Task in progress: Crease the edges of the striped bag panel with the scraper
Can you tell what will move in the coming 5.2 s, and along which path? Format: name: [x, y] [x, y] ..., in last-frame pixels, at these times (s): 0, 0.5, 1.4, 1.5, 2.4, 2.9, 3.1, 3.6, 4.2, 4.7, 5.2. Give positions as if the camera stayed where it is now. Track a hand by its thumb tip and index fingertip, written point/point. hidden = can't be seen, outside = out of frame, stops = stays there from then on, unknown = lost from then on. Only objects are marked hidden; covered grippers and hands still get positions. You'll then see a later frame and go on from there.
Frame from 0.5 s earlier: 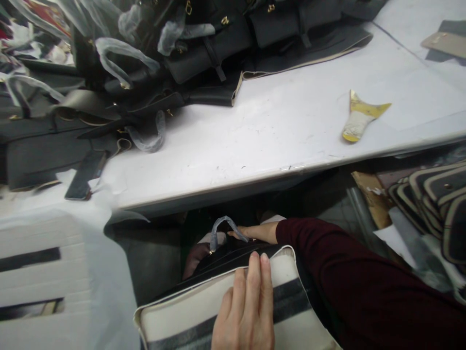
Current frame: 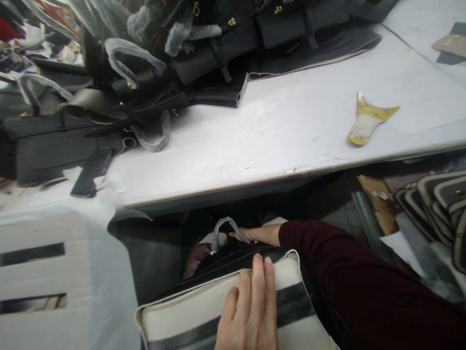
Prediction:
black handbag with white striped panel: [229, 313] [232, 315] [243, 326] [241, 328] [240, 330] [235, 336] [230, 336] [223, 336] [230, 346] [228, 344] [222, 346]
left hand: [263, 299]/[272, 264] [264, 299]/[269, 262] [201, 289]/[200, 284] [203, 286]/[201, 283] [204, 288]/[202, 288] [172, 315]/[182, 291] [161, 321]/[176, 292] [165, 310]/[177, 290] [184, 303]/[188, 289] [182, 302]/[184, 301] [178, 310]/[178, 303]
right hand: [233, 235]/[234, 235] [221, 219]/[231, 228] [201, 247]/[219, 257] [199, 248]/[219, 258] [204, 268]/[217, 262] [201, 270]/[214, 265] [196, 272]/[215, 269] [180, 280]/[207, 282] [184, 269]/[201, 274] [198, 283]/[209, 284] [182, 295]/[192, 283]

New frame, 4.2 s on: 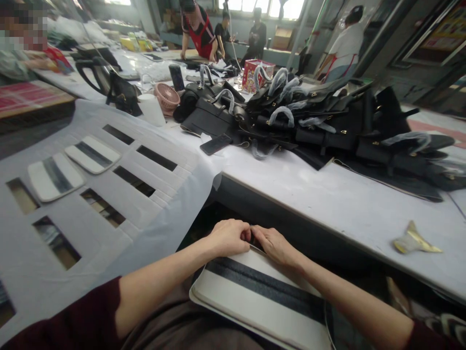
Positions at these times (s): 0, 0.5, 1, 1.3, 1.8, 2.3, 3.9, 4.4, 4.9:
black handbag with white striped panel: [261, 292] [258, 291] [256, 287] [258, 284] [235, 267] [245, 281] [225, 254] [227, 247] [242, 273]
left hand: [245, 245]/[248, 241] [243, 245]/[244, 245] [242, 246]/[241, 243] [230, 240]/[232, 236] [224, 238]/[229, 232] [223, 237]/[227, 232] [229, 243]/[229, 235] [234, 245]/[237, 238] [245, 247]/[239, 244]
right hand: [254, 229]/[252, 242] [254, 243]/[250, 253] [244, 241]/[239, 244] [240, 238]/[233, 233] [236, 237]/[231, 233] [228, 233]/[222, 240] unknown

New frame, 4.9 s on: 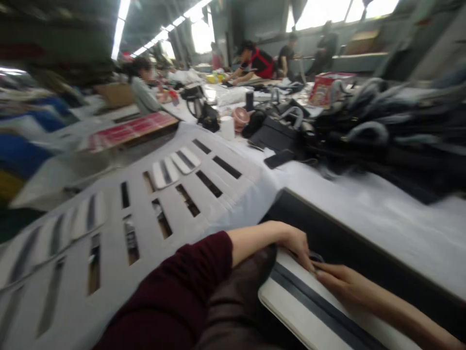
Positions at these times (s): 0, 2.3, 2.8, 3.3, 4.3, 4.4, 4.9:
black handbag with white striped panel: [313, 306] [336, 328] [341, 332] [342, 334] [336, 326] [336, 327] [344, 331]
left hand: [318, 278]/[309, 272] outside outside outside outside outside [310, 344]/outside

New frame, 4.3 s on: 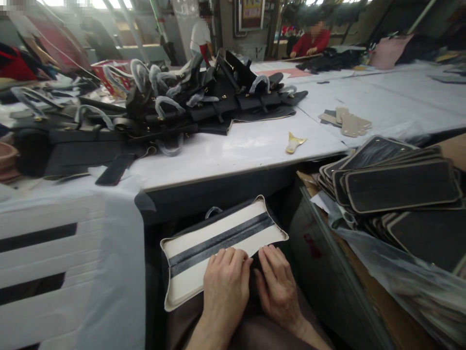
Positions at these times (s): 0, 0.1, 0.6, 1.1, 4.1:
left hand: [244, 260]/[245, 268] [238, 263]/[239, 271] [211, 282]/[212, 290] [196, 296]/[201, 300] [152, 268]/[158, 255]
right hand: [262, 273]/[261, 253] [258, 275]/[257, 255] [238, 289]/[234, 269] [229, 295]/[222, 278] [192, 323]/[185, 302]

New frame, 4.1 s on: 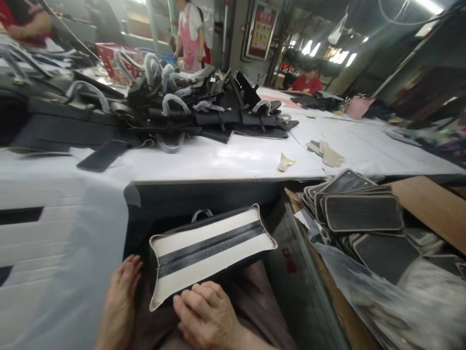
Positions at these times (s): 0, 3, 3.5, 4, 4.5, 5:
black handbag with white striped panel: [210, 253] hidden [213, 234] [215, 234] [216, 232] [218, 230]
yellow scraper: [285, 162] [289, 178] [289, 199] [290, 226] [291, 260] [284, 260]
right hand: [180, 324]/[175, 302] [282, 186]/[281, 186] unknown

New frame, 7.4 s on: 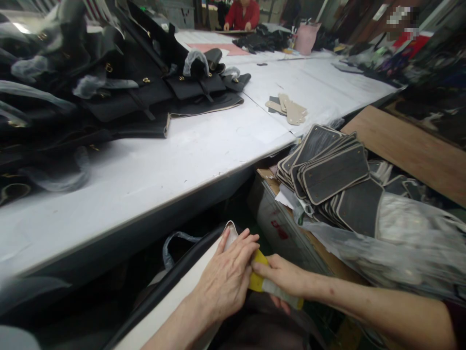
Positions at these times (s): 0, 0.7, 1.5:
black handbag with white striped panel: [186, 297] [169, 322] [173, 316]
yellow scraper: [267, 278] [254, 316] [283, 253]
left hand: [244, 267]/[261, 250] [260, 273]/[267, 247] [260, 275]/[266, 266]
right hand: [250, 263]/[262, 290] [246, 278]/[234, 308] [272, 257]/[275, 267]

